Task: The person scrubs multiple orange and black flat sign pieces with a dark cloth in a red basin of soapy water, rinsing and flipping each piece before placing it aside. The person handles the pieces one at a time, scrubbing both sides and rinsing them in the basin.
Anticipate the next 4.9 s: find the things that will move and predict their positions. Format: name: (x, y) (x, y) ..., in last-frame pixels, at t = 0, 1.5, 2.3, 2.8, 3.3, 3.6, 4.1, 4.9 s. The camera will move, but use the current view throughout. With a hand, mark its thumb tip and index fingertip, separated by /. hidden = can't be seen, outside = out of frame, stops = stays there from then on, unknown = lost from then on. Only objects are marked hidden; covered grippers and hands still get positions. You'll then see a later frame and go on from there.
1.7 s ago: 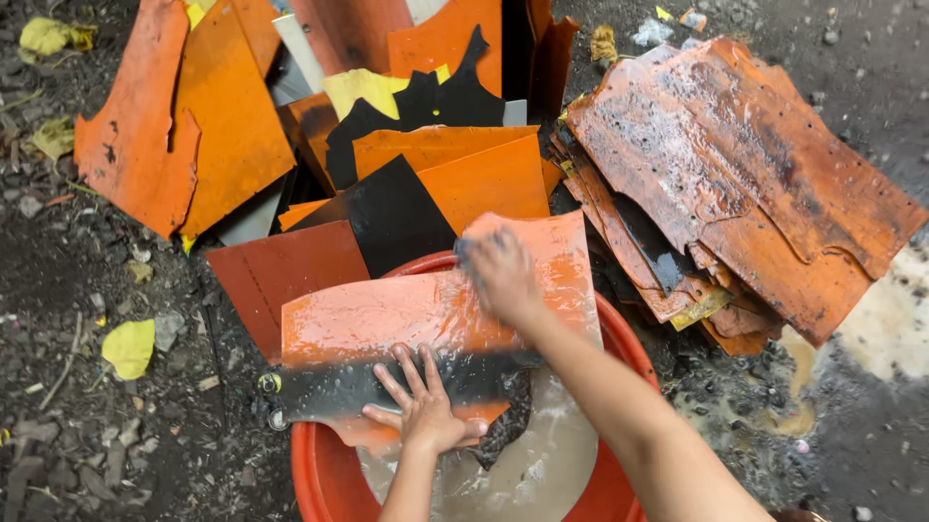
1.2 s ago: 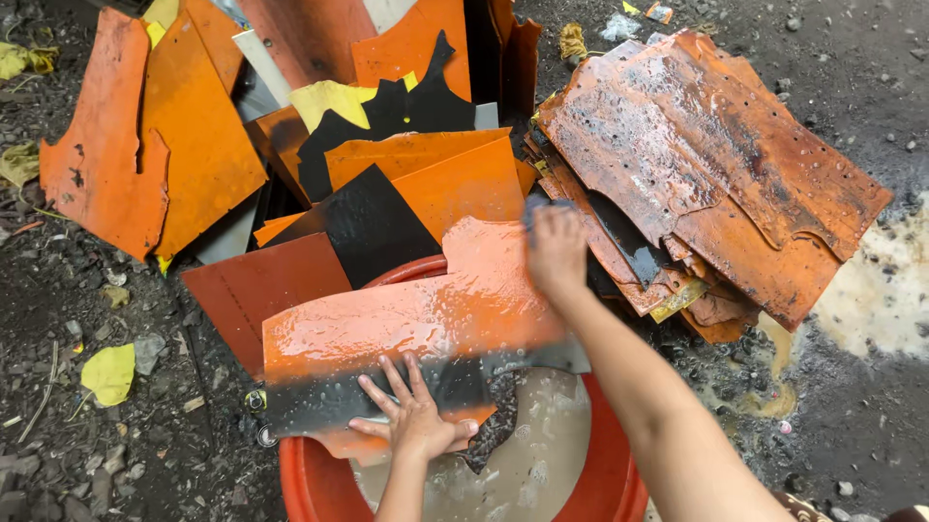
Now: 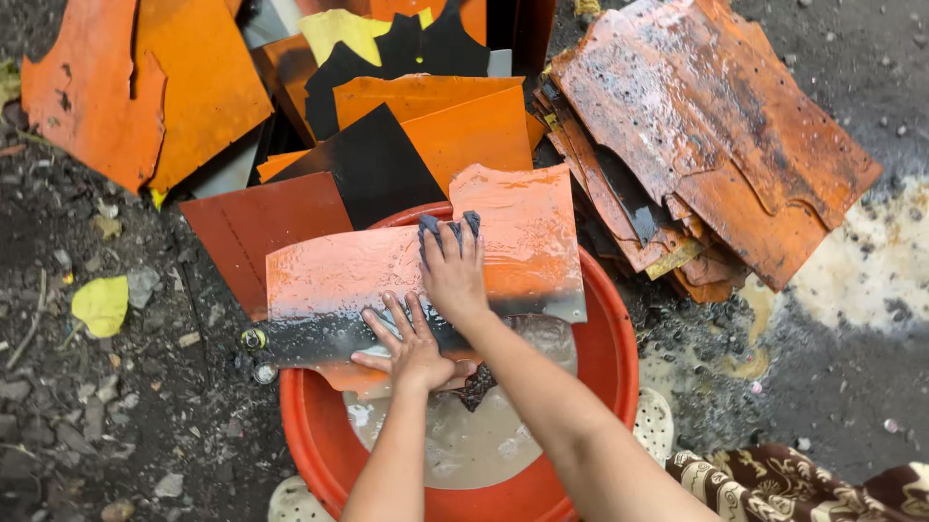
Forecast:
orange sign piece with black stripe: (428, 283) (432, 283) (437, 276) (458, 271) (453, 262) (447, 256) (413, 269) (392, 167)
dark blue scrubbing cloth: (447, 232) (484, 194) (426, 265) (496, 253) (470, 298) (403, 346) (537, 426) (552, 421)
left hand: (479, 371)/(402, 293) (474, 367)/(408, 288) (473, 362)/(411, 292) (393, 369)/(357, 338) (365, 363)/(319, 350) (365, 358)/(344, 352) (372, 378)/(372, 369) (423, 210)/(418, 205)
right hand: (430, 251)/(432, 222) (472, 232)/(466, 200) (433, 303)/(422, 276) (465, 273)/(473, 245) (470, 325)/(455, 309) (402, 393)/(384, 371) (543, 419)/(541, 401) (664, 277)/(658, 264)

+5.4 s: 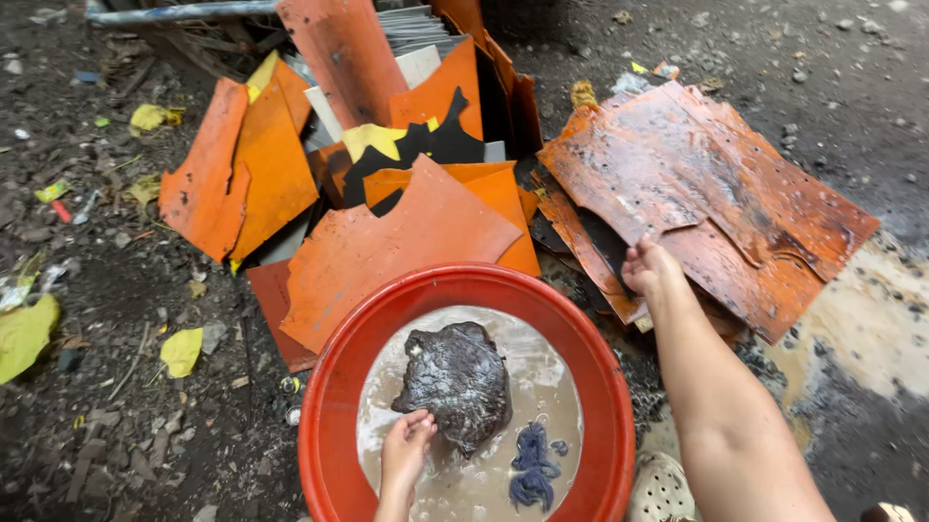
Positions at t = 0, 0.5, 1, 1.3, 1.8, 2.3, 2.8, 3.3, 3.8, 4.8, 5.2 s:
orange sign piece with long narrow arm: (668, 171) (574, 262) (442, 348) (438, 350) (438, 342) (437, 352) (458, 342) (449, 340) (447, 339) (465, 344) (461, 341)
dark blue scrubbing cloth: (533, 467) (533, 467) (533, 467) (518, 453) (438, 448) (411, 401) (421, 354) (446, 315) (472, 324) (476, 290) (473, 321)
left hand: (426, 418)/(426, 408) (409, 403)/(407, 392) (396, 429)/(379, 414) (383, 433)/(370, 419) (417, 399)/(413, 388) (404, 375)/(396, 360) (436, 418)/(377, 383) (431, 407)/(377, 375) (430, 399)/(374, 372) (429, 396)/(379, 363) (430, 396)/(379, 363)
right hand: (642, 229)/(636, 235) (579, 344)/(580, 345) (531, 414)/(533, 403) (515, 499)/(500, 464) (462, 461)/(475, 438) (450, 347)/(454, 330) (428, 381)/(423, 345) (452, 330)/(448, 302) (461, 323)/(452, 299) (486, 276)/(482, 254) (484, 330)/(472, 307)

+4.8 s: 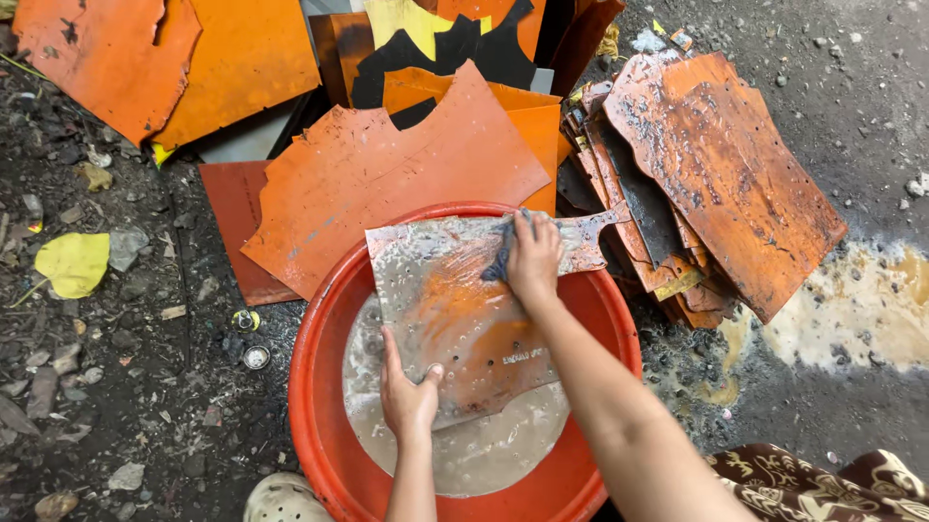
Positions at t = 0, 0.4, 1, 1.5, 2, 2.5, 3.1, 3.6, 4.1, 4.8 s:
orange sign piece with long narrow arm: (467, 309) (460, 304) (477, 288) (482, 280) (478, 289) (483, 288) (458, 294) (462, 283) (462, 283) (477, 281)
dark blue scrubbing cloth: (508, 254) (509, 290) (424, 335) (421, 302) (426, 245) (397, 241) (471, 357) (531, 384) (440, 470) (440, 346)
left hand: (440, 369)/(378, 326) (440, 369)/(378, 325) (433, 363)/(372, 319) (435, 361)/(374, 318) (435, 362)/(371, 318) (435, 360)/(377, 315) (422, 364)/(361, 320) (363, 372)/(356, 369) (398, 436)/(397, 436) (428, 407)/(390, 366)
right hand: (511, 237)/(515, 212) (509, 299)/(500, 272) (430, 334)/(406, 315) (423, 292)/(401, 273) (432, 263)/(423, 226) (407, 252)/(388, 229) (464, 378)/(447, 360) (525, 395)/(534, 362) (446, 489)/(439, 474) (422, 355)/(414, 312)

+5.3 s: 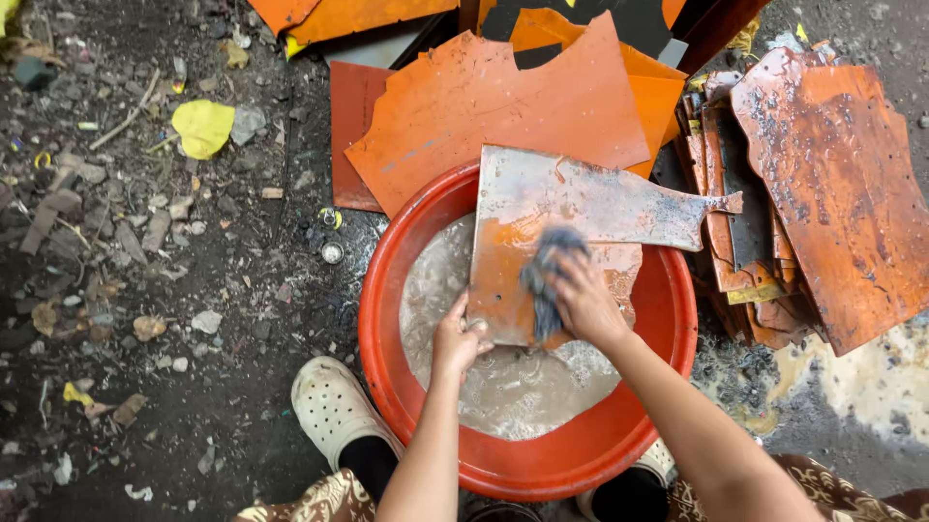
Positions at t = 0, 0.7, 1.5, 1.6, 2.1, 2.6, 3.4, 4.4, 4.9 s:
orange sign piece with long narrow arm: (563, 239) (553, 240) (542, 242) (542, 232) (545, 243) (544, 243) (557, 233) (542, 260) (530, 257)
dark blue scrubbing cloth: (552, 276) (538, 274) (523, 286) (550, 282) (493, 293) (499, 271) (518, 277) (542, 194) (560, 217)
left hand: (483, 326)/(467, 291) (476, 320)/(464, 285) (568, 288)/(575, 256) (584, 294)/(592, 262) (525, 293)/(530, 267) (545, 261)/(545, 235) (517, 313)/(457, 247) (548, 305)/(478, 232) (545, 305)/(475, 238)
right hand: (555, 298)/(539, 273) (508, 304)/(509, 276) (585, 311)/(601, 301) (587, 312)/(598, 304) (586, 313)/(603, 310) (584, 315)/(597, 317) (510, 251)/(506, 218) (547, 191)/(550, 167) (563, 223)/(557, 204)

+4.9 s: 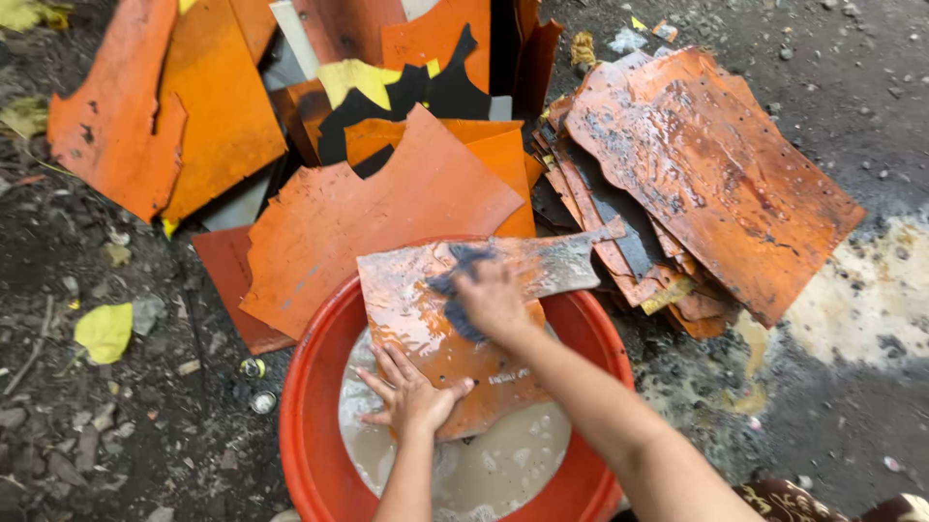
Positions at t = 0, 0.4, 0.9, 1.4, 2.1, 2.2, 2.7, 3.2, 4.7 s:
orange sign piece with long narrow arm: (457, 331) (452, 325) (457, 329) (454, 327) (423, 335) (424, 345) (424, 338) (410, 345) (405, 344)
dark blue scrubbing cloth: (464, 287) (557, 246) (565, 252) (618, 307) (496, 458) (479, 494) (446, 356) (457, 295) (465, 265)
left hand: (471, 386)/(385, 346) (472, 382)/(382, 343) (470, 386)/(383, 345) (456, 383)/(373, 357) (372, 397)/(328, 368) (408, 402)/(368, 358) (468, 422)/(428, 353) (484, 421)/(410, 350) (475, 420)/(419, 343)
right hand: (469, 291)/(458, 276) (553, 246)/(564, 233) (568, 242)/(564, 224) (635, 310)/(642, 300) (495, 487)/(479, 465) (492, 506)/(472, 486) (441, 384)/(429, 357) (483, 294)/(464, 277) (468, 260)/(475, 241)

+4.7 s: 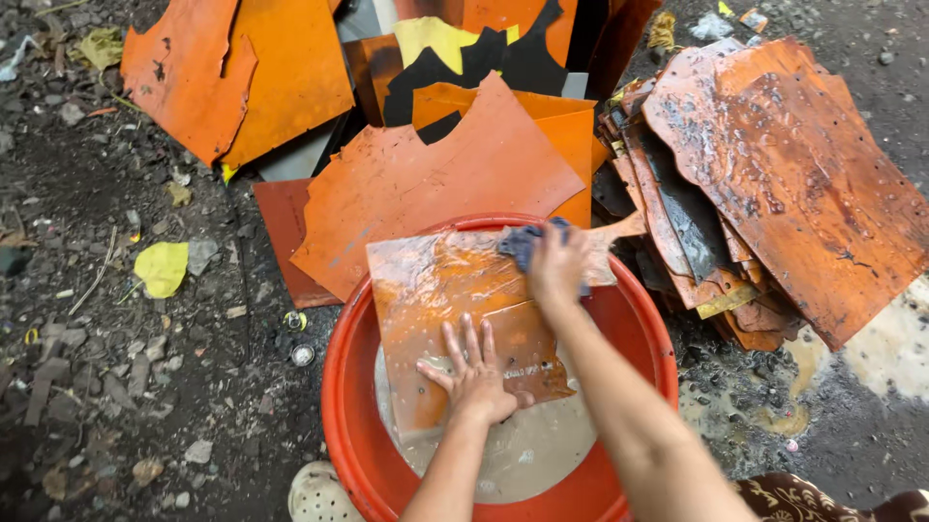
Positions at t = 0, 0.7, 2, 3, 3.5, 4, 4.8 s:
orange sign piece with long narrow arm: (467, 319) (473, 325) (505, 321) (515, 344) (517, 334) stops
dark blue scrubbing cloth: (534, 246) (629, 319) (620, 426) (534, 351) (547, 353) (541, 349) (446, 296)
left hand: (531, 403)/(481, 320) (535, 417)/(477, 330) (410, 331)/(399, 304) (530, 428)/(473, 334) stops
right hand: (538, 241)/(548, 223) (619, 345)/(624, 329) (622, 441)/(621, 404) (555, 365)/(549, 338) (545, 389)/(549, 355) (544, 377)/(543, 352) (467, 305)/(443, 289)

